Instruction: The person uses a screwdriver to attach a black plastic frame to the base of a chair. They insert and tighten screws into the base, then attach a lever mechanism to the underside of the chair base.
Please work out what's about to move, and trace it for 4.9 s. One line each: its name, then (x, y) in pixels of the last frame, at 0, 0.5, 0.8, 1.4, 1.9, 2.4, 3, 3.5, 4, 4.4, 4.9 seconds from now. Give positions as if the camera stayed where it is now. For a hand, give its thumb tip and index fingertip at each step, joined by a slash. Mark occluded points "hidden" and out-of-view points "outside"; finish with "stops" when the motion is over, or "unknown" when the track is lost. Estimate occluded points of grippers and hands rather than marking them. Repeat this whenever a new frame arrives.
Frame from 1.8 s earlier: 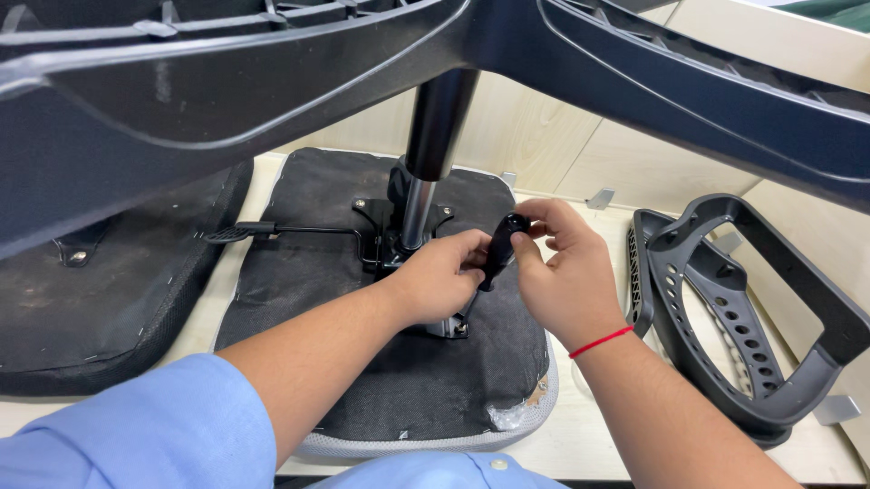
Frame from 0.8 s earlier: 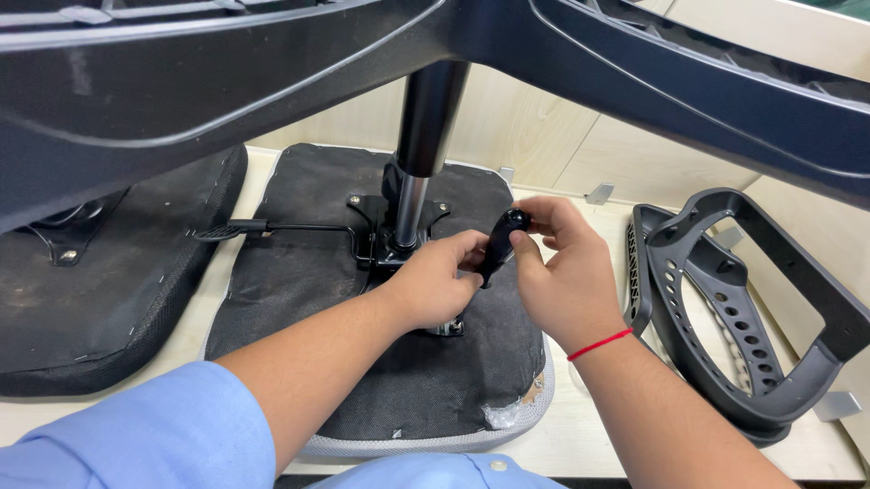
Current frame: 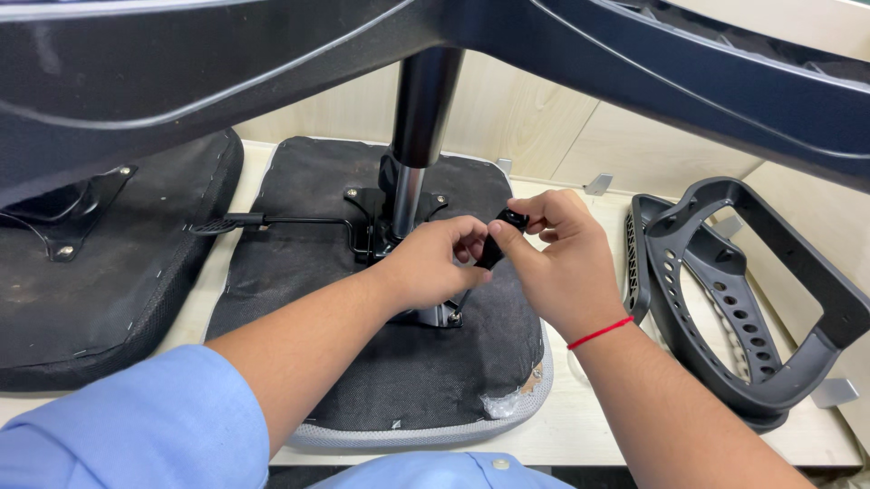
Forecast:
left hand: (482, 280)/(487, 252) (486, 278)/(492, 250) (486, 271)/(504, 245) (481, 269)/(495, 248) (485, 272)/(495, 245) (484, 276)/(492, 248) (483, 281)/(489, 256) (484, 275)/(492, 252) (487, 276)/(494, 250) (484, 278)/(481, 249) (483, 280)/(478, 246)
right hand: (498, 230)/(509, 212) (496, 226)/(516, 210) (499, 225)/(503, 199) (497, 223)/(503, 195) (499, 220)/(498, 193) (495, 220)/(499, 195) (498, 225)/(508, 203) (506, 224)/(506, 201) (497, 225)/(503, 200) (489, 224)/(497, 198) (484, 221)/(503, 207)

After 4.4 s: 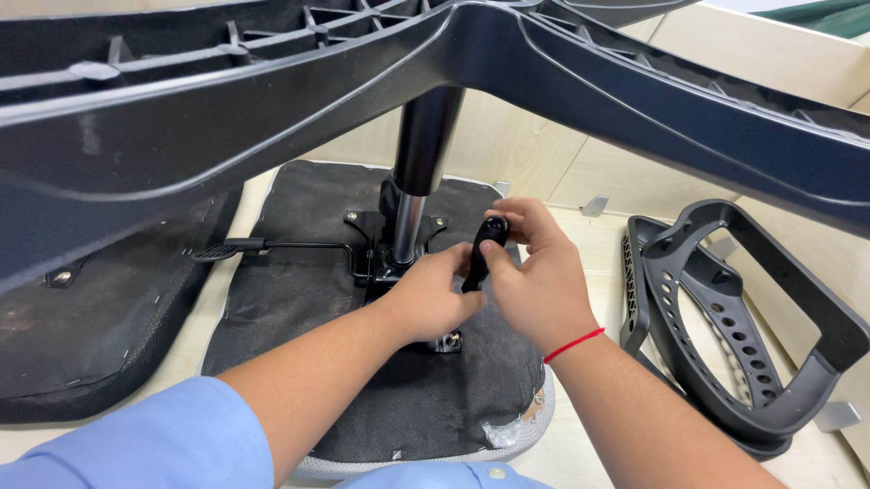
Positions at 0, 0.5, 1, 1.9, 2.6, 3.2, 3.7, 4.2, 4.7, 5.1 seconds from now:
black-handled screwdriver: (477, 268) (478, 273) (475, 275) (484, 267) (476, 288) (457, 255) (403, 317) (400, 305) stops
left hand: (483, 300)/(480, 270) (482, 301)/(477, 267) (488, 304)/(473, 276) (479, 293)/(488, 273) (483, 322)/(473, 298) (468, 277)/(466, 260) (395, 336)/(388, 327) stops
right hand: (489, 248)/(496, 221) (483, 244)/(502, 230) (482, 249)/(499, 230) (499, 249)/(510, 222) (471, 260)/(493, 241) (494, 305)/(487, 290) (450, 338)/(462, 331) (448, 344)/(469, 351) (461, 337)/(470, 347) (472, 348)/(476, 357)

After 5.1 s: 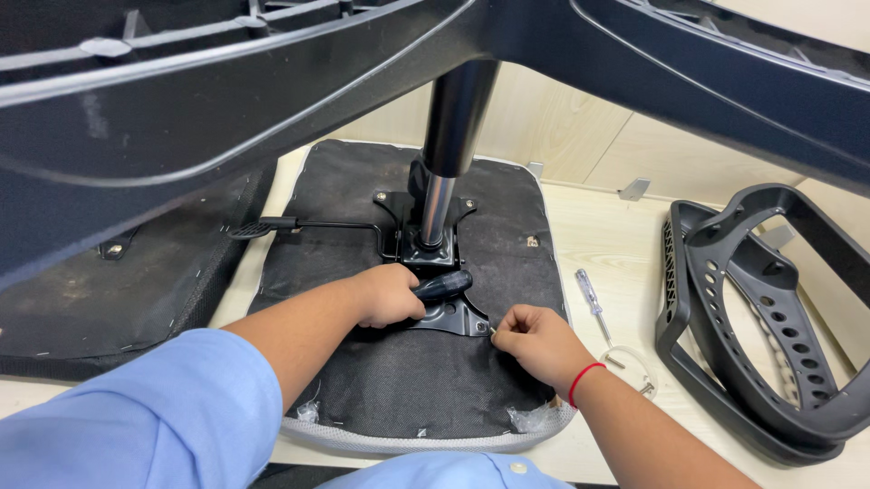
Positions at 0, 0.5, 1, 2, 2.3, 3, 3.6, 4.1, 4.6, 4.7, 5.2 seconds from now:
black-handled screwdriver: (428, 289) (430, 289) (430, 291) (475, 288) (531, 276) (625, 334) (626, 334) (617, 332) (609, 333) (598, 332) (609, 355)
short silver screw: (492, 330) (512, 323) (637, 350) (635, 372) (634, 380) (634, 380) (634, 380) (634, 380) (634, 380) hidden hidden
left hand: (419, 315)/(415, 313) (420, 315)/(415, 311) (420, 315)/(415, 314) (473, 312)/(480, 295) (521, 316)/(529, 287) (553, 392)/(572, 352) (547, 411)/(570, 367) (560, 400)/(567, 388) (561, 391)/(563, 385) (554, 394)/(553, 388) (480, 397)/(515, 341)
right hand: (497, 336)/(502, 345) (511, 329)/(503, 320) (637, 353)/(639, 355) (569, 286)/(568, 267) (558, 258)/(557, 228) (642, 304)/(655, 287) (642, 311)/(654, 287) (630, 323)/(639, 296) (624, 338)/(618, 308) (608, 332)/(614, 321) (611, 348)/(623, 347)

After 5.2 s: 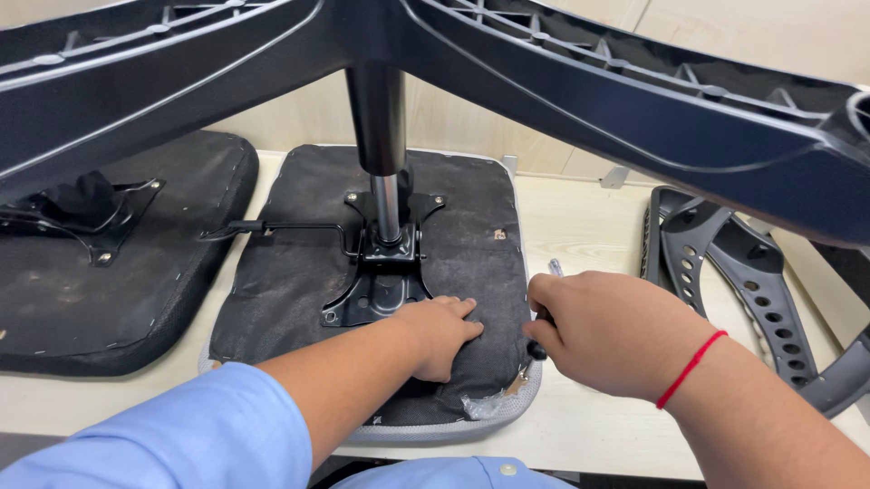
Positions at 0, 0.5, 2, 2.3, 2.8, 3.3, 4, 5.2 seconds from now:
black-handled screwdriver: (540, 336) (542, 323) (552, 341) (554, 341) (555, 343) (552, 346) (555, 355) (532, 321)
left hand: (441, 381)/(480, 329) (438, 384)/(481, 329) (521, 386)/(522, 371) (523, 384)/(528, 370) (523, 384)/(523, 372) (524, 384)/(523, 369) (523, 385)/(526, 374) (522, 381)/(511, 369)
right hand: (538, 327)/(557, 328) (531, 327)/(543, 306) (585, 348)/(557, 342) (556, 326)/(577, 326) (583, 349)/(568, 344) (559, 321)/(565, 313) (558, 333)/(574, 329) (529, 328)/(538, 295)

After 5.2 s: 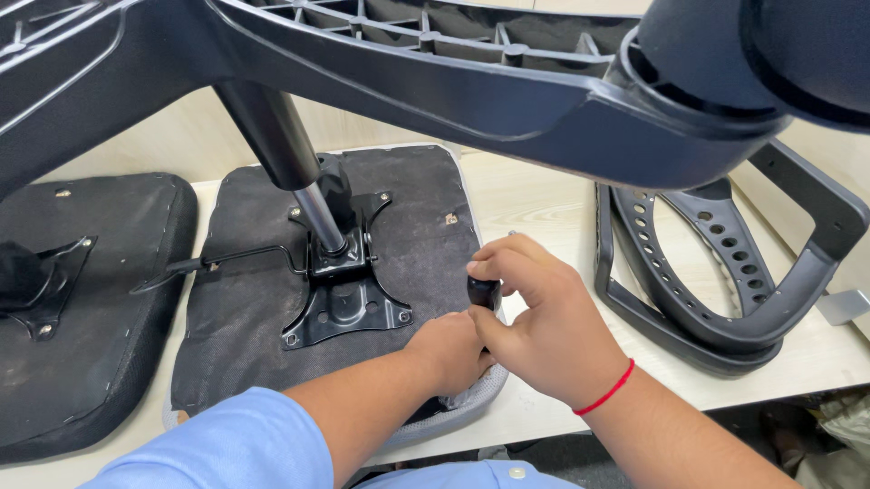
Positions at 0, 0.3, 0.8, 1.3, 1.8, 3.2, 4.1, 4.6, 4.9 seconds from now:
black-handled screwdriver: (484, 300) (496, 306) (503, 296) (494, 292) (498, 288) (510, 287) (500, 282) (504, 275) (496, 283)
left hand: (493, 359)/(482, 349) (493, 368)/(486, 351) (494, 313)/(516, 282) (500, 313)/(513, 275) (506, 306)/(507, 263) (507, 303)/(520, 255) (510, 322)/(501, 279) (511, 313)/(500, 277) (501, 308)/(515, 266)
right hand: (471, 313)/(471, 278) (484, 301)/(489, 279) (489, 284)/(498, 270) (480, 281)/(481, 257) (498, 275)/(492, 249) (509, 273)/(513, 250) (478, 295)/(494, 266) (483, 280)/(490, 261) (494, 274)/(490, 246)

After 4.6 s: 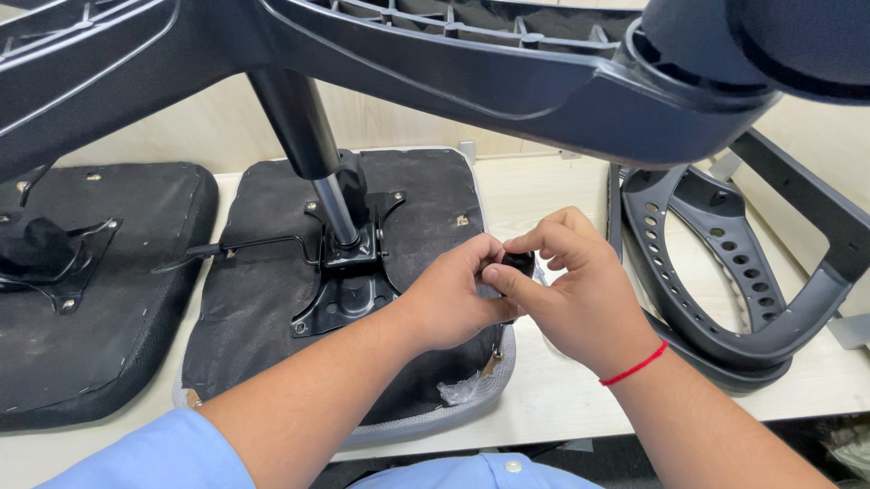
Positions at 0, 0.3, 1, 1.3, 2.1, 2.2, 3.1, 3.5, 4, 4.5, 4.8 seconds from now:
black-handled screwdriver: (515, 272) (507, 279) (512, 280) (503, 282) (508, 292) (509, 284) (511, 282) (501, 288) stops
left hand: (520, 311)/(511, 275) (510, 304)/(527, 265) (507, 317)/(510, 288) (507, 307)/(517, 275) (512, 310)/(527, 277) (510, 309)/(526, 279) (504, 307)/(523, 268) (505, 318)/(512, 285) (503, 318)/(507, 278) (507, 315)/(516, 280) (508, 319)/(509, 289)
right hand: (494, 274)/(503, 256) (506, 269)/(503, 242) (491, 280)/(506, 266) (497, 274)/(496, 251) (501, 274)/(503, 252) (508, 274)/(503, 245) (513, 268)/(511, 244) (501, 285)/(492, 255) (496, 282)/(489, 248) (508, 269)/(498, 243) (497, 278)/(491, 252)

